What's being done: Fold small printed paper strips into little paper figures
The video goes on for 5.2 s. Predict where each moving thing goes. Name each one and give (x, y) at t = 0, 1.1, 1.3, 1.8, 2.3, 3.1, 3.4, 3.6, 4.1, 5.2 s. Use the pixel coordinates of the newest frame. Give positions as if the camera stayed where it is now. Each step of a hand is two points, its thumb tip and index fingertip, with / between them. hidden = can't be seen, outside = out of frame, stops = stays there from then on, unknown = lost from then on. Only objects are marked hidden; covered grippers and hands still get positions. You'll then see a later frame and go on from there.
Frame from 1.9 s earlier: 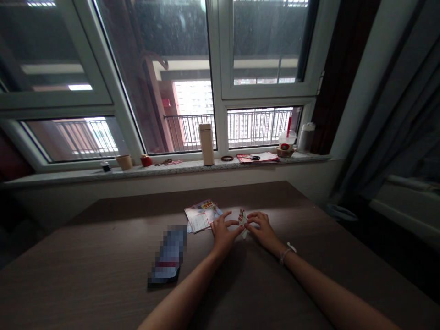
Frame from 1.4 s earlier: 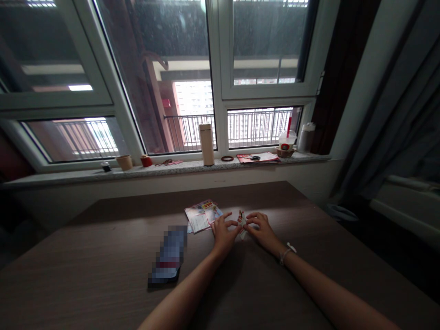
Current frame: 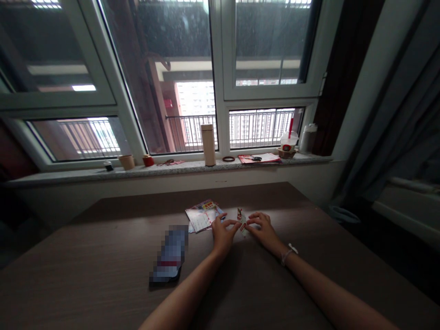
left hand: (238, 224)/(236, 224) (233, 226)/(230, 217) (233, 226)/(230, 218) (237, 229)/(233, 225) (240, 231)/(239, 225) (240, 232)/(240, 226) (240, 232)/(240, 224) (240, 232)/(240, 225) (240, 232)/(240, 227) (240, 234)/(241, 232)

